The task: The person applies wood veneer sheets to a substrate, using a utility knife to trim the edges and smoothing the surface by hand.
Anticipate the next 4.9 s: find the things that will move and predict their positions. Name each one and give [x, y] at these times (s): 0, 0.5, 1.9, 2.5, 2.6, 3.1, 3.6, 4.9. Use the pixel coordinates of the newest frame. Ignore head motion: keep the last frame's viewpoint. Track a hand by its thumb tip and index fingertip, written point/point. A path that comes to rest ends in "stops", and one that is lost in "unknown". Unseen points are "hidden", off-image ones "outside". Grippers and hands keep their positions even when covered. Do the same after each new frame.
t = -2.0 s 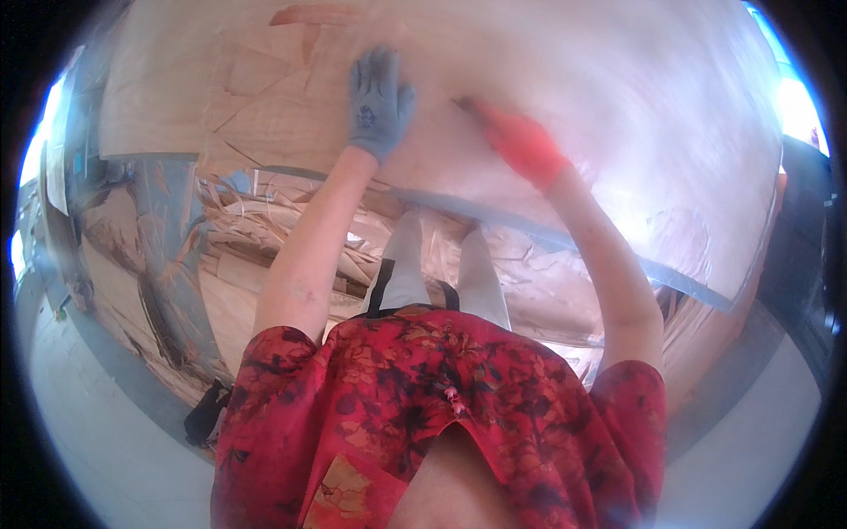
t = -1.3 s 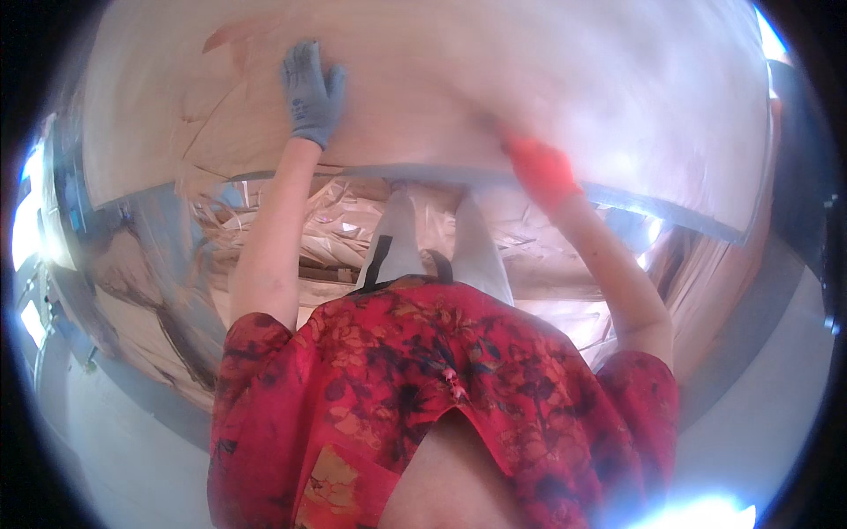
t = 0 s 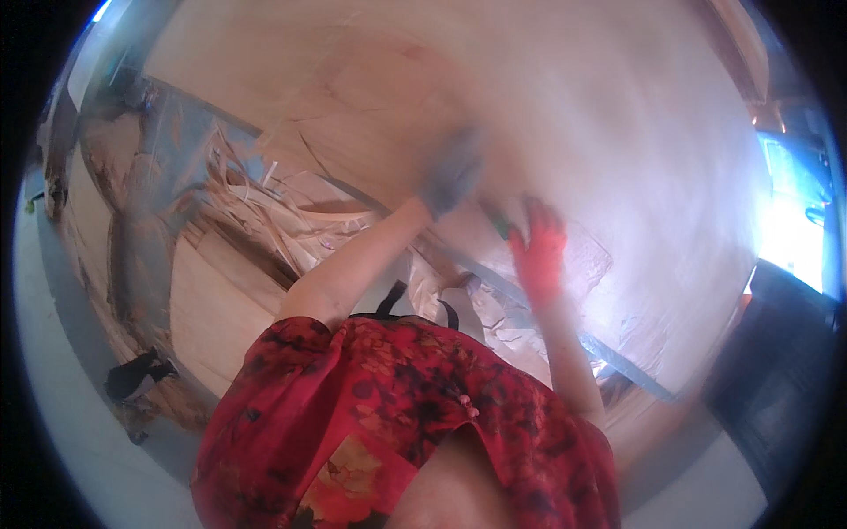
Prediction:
green and yellow utility knife: [503, 225] [488, 237] stops
long wood veneer strip: hidden hidden [597, 111] [648, 456] [628, 468] [616, 498] [661, 480] [658, 436]
short reddish veneer piece: hidden hidden [128, 79] [685, 392] [677, 418] [647, 471] [668, 457] [649, 463]
left hand: [481, 160]/[484, 133] [316, 90]/[289, 62] unknown
right hand: [514, 226]/[525, 195] [492, 135]/[507, 96] [645, 64]/[697, 38] [665, 505]/[673, 509] [645, 512]/[651, 515] [624, 513]/[630, 514] [665, 491]/[670, 491] [666, 451]/[670, 445]

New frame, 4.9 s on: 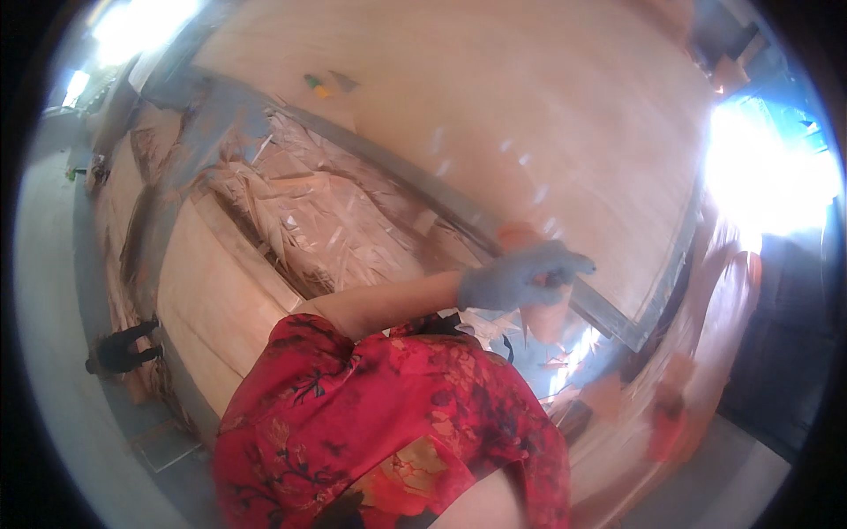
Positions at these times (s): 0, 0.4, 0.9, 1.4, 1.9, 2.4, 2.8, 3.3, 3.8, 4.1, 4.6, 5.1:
long wood veneer strip: [642, 384] [568, 483] hidden hidden hidden hidden hidden hidden hidden hidden hidden hidden
short reddish veneer piece: [536, 284] [611, 324] [691, 389] [701, 364] hidden hidden hidden hidden hidden hidden hidden hidden
long white tape strip: hidden hidden hidden hidden hidden hidden hidden [729, 279] [705, 316] [690, 284] [684, 263] [694, 248]
left hand: [562, 300]/[589, 270] [610, 345]/[632, 328] [695, 384]/[710, 373] [733, 329]/[739, 316] [674, 303]/[673, 294] [650, 346]/[646, 335] [652, 350]/[647, 345] [699, 275]/[696, 278] [699, 285]/[699, 286] [684, 292]/[678, 292] [686, 275]/[683, 275] [687, 247]/[684, 242]
right hand: [664, 409]/[670, 399] [581, 471]/[588, 467] [624, 447]/[632, 443] [708, 382]/[713, 374] [652, 424]/[652, 418] [703, 279]/[698, 275] [670, 223]/[670, 218] [737, 297]/[733, 294] [733, 327]/[732, 317] [706, 288]/[701, 276] [692, 274]/[687, 265] [707, 260]/[697, 235]

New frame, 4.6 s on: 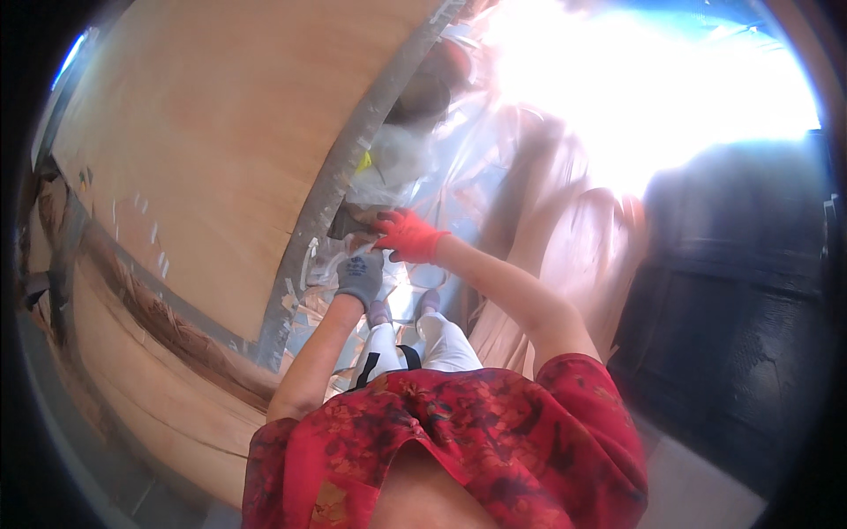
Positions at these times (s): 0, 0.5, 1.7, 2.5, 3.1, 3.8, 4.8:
long white tape strip: [371, 245] [381, 221] [459, 119] [430, 109] [404, 154] hidden hidden
left hand: [375, 262]/[376, 261] [364, 223]/[363, 215] [447, 113]/[449, 116] [411, 117]/[415, 124] [377, 213]/[382, 219] [423, 233]/[422, 238] [457, 168]/[456, 170]
right hand: [390, 259]/[377, 247] [403, 235]/[395, 198] [471, 97]/[469, 95] [449, 128]/[428, 114] [449, 124]/[423, 119] [487, 98]/[476, 83] [509, 93]/[509, 92]

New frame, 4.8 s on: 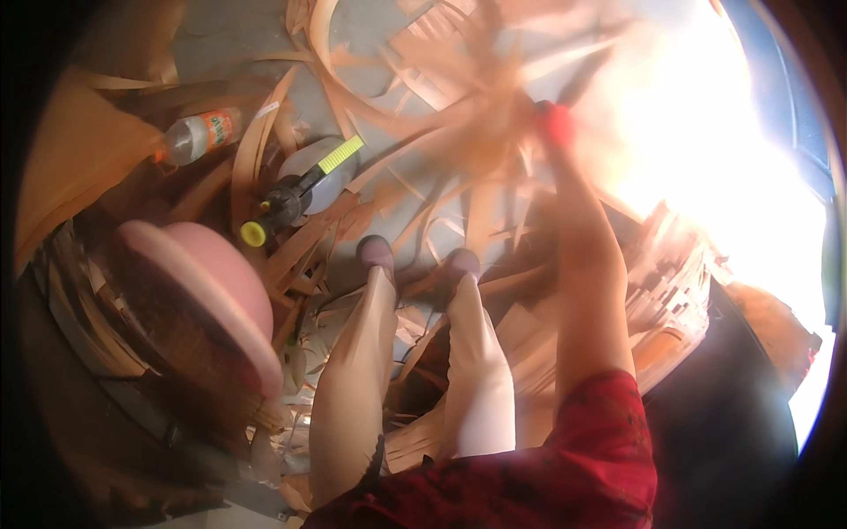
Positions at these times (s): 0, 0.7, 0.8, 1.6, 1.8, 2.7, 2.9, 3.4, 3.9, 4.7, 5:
long white tape strip: hidden hidden hidden [383, 511] [332, 518] [221, 517] [206, 499] [173, 484] [125, 445] [58, 350] [54, 338]
tan veneer offcut: [490, 126] [775, 305] [799, 394] hidden [56, 375] [71, 424] stops
left hand: [318, 439]/[316, 443] [326, 512]/[328, 514] [343, 523]/[346, 525] [375, 520]/[378, 520] [339, 525]/[343, 526] [224, 522]/[226, 521] [201, 506]/[201, 501] [182, 491]/[171, 481] [134, 449]/[134, 447] [59, 352]/[59, 350] [56, 343]/[57, 342]
right hand: [536, 110]/[540, 103] [726, 257]/[725, 250] [758, 270]/[755, 259] unknown

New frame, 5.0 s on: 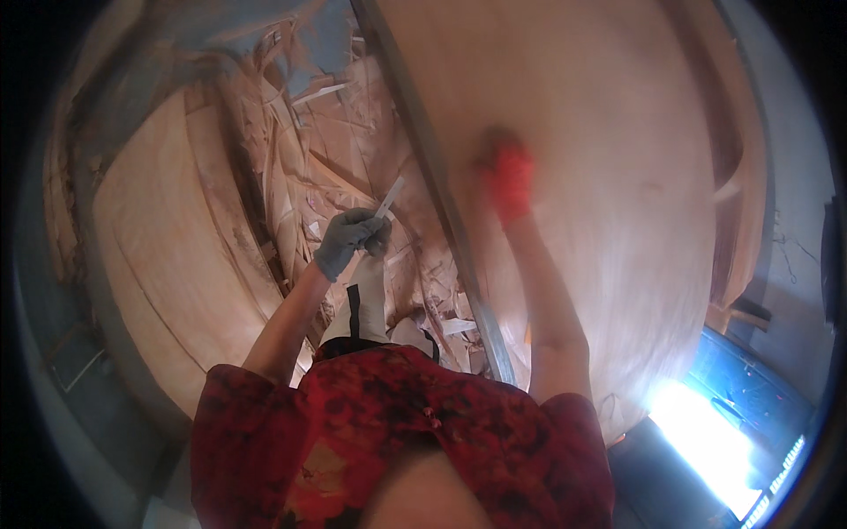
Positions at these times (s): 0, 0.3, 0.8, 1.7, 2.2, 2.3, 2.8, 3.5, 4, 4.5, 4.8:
long white tape strip: [385, 205] [391, 196] [446, 135] [456, 203] [506, 212] [505, 207] [507, 207] [531, 227] [488, 224] [512, 265] [495, 283]
left hand: [376, 221]/[384, 224] [382, 209]/[388, 215] [434, 147]/[438, 151] [451, 206]/[452, 214] [504, 214]/[500, 224] [504, 212]/[499, 221] [505, 213]/[501, 222] [525, 231]/[514, 235] [482, 231]/[475, 237] [502, 268]/[497, 273] [507, 275]/[501, 282]
right hand: [475, 164]/[489, 132] [472, 169]/[483, 136] [472, 169]/[474, 131] [492, 189]/[518, 150] [533, 248]/[571, 228] [527, 243]/[563, 221] [529, 242]/[566, 215] [529, 259]/[544, 234] [525, 257]/[526, 231] [537, 282]/[551, 263] [503, 297]/[506, 274]

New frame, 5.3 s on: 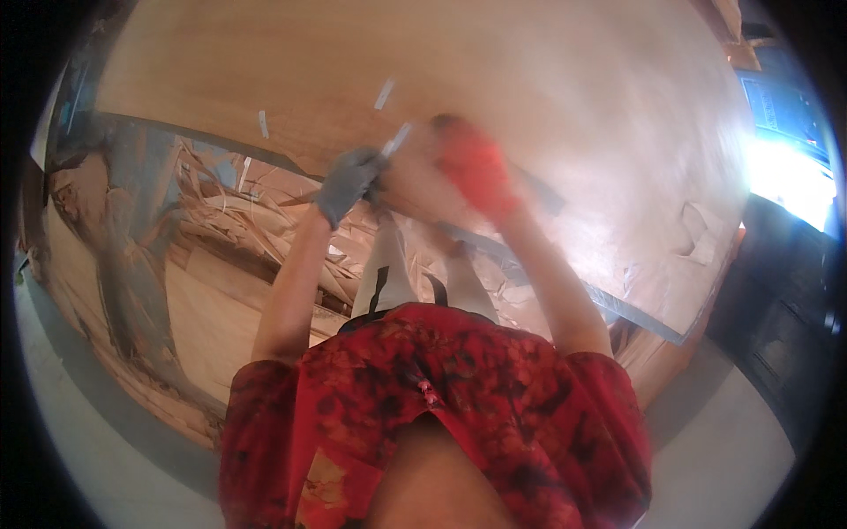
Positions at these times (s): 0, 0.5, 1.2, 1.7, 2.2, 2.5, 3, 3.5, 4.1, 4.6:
long white tape strip: [390, 147] [450, 146] [292, 207] [352, 227] [439, 247] [466, 251] [538, 256] [546, 238] [530, 254] [547, 257]
left hand: [382, 155]/[387, 164] [475, 125]/[476, 131] [293, 215]/[293, 220] [346, 241]/[352, 243] [430, 260]/[434, 263] [457, 268]/[462, 266] [528, 264]/[527, 266] [539, 245]/[535, 251] [521, 262]/[520, 266] [551, 262]/[544, 266]
right hand: [445, 164]/[446, 125] [479, 156]/[485, 115] [478, 148]/[468, 121] [429, 273]/[415, 257] [506, 256]/[509, 235] [500, 282]/[503, 262] [547, 268]/[546, 254] [548, 270]/[547, 251] [588, 278]/[598, 260] [552, 279]/[552, 260]

